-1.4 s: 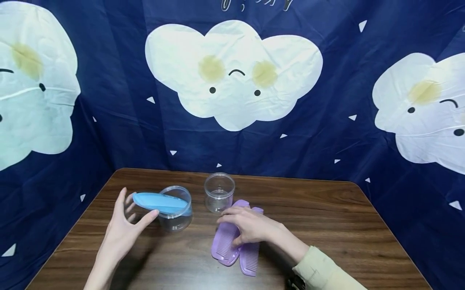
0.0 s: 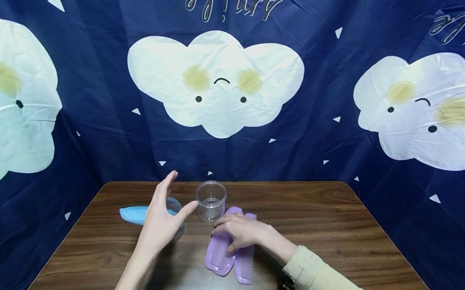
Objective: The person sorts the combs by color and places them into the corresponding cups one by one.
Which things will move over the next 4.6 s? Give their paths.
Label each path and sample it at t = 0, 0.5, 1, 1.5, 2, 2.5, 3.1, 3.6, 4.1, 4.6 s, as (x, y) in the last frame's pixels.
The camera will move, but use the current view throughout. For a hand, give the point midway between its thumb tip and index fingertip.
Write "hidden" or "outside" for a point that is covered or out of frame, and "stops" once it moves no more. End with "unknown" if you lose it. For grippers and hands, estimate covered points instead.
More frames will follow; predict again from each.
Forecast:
clear plastic cup: (211, 201) (211, 201) (211, 201) (211, 201) (213, 202) (212, 203) (211, 205) (211, 210) (211, 216) (211, 220)
purple plastic comb: (222, 236) (222, 236) (223, 237) (226, 238) (231, 238) (231, 238) (230, 236) (234, 235) (238, 231) (237, 225)
left hand: (179, 187) (195, 185) (202, 187) (204, 190) (204, 192) (203, 193) (203, 196) (203, 201) (203, 207) (203, 213)
right hand: (212, 246) (211, 246) (211, 246) (214, 246) (223, 246) (224, 247) (224, 245) (226, 242) (229, 237) (226, 229)

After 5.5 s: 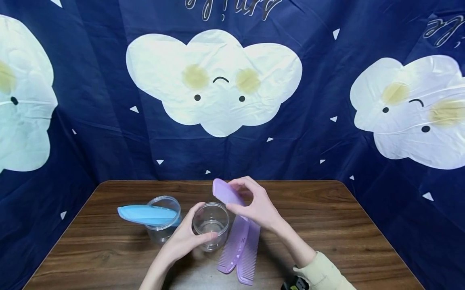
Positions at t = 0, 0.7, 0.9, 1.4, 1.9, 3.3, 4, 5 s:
purple plastic comb: (230, 197) (211, 193) (209, 199) (207, 206) (206, 210) (208, 215) stops
right hand: (221, 196) (202, 188) (200, 193) (197, 201) (196, 204) (219, 209) (224, 223) (228, 249)

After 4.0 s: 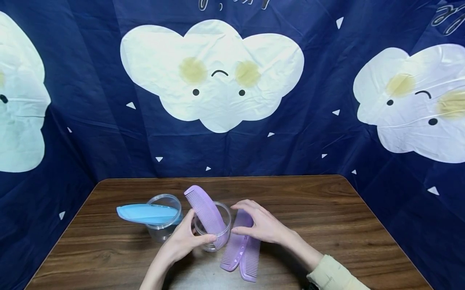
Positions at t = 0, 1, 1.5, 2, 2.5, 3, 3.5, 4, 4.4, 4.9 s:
purple plastic comb: (238, 238) (238, 238) (237, 238) (240, 240) (241, 240) (243, 240) (243, 237) (243, 230) (241, 221) (236, 196)
right hand: (225, 221) (229, 247) (231, 247) (233, 248) (235, 248) (235, 248) (236, 243) (235, 236) (233, 225) (227, 200)

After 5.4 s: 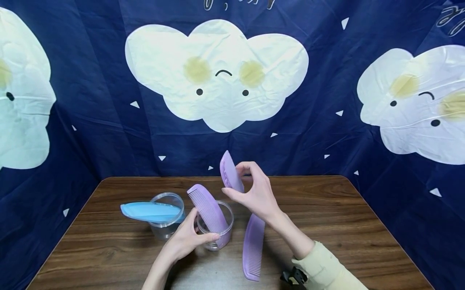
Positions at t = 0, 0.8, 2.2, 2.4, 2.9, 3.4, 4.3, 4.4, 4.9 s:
purple plastic comb: (232, 179) (211, 184) (211, 211) stops
right hand: (223, 180) (201, 186) (216, 190) (221, 191) (228, 195) (229, 203) (236, 237) (238, 240) (245, 250)

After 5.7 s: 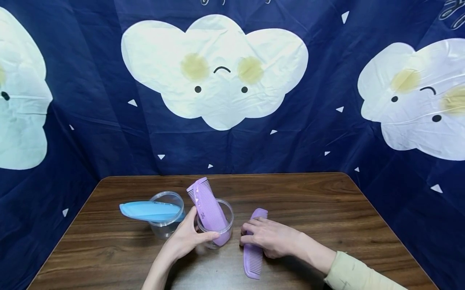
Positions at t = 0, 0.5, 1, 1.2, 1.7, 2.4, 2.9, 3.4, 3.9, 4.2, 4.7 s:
purple plastic comb: (253, 242) (254, 243) (255, 239) (255, 235) (257, 226) (255, 209) (245, 195) (238, 184) (226, 183) (220, 186) (215, 193)
right hand: (247, 247) (250, 247) (249, 243) (249, 240) (249, 230) (245, 211) (236, 195) (231, 182) (219, 182) (212, 184) (207, 188)

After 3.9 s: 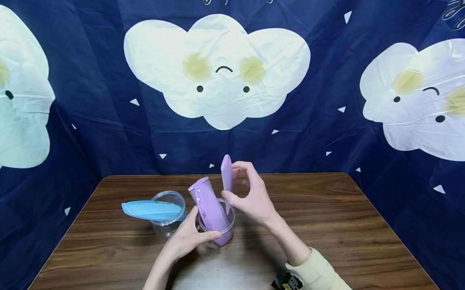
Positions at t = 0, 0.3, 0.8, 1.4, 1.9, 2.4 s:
purple plastic comb: (227, 183) (221, 186) (217, 193) (214, 204) (214, 210) (214, 210)
right hand: (220, 181) (214, 183) (209, 187) (207, 192) (218, 194) (227, 196)

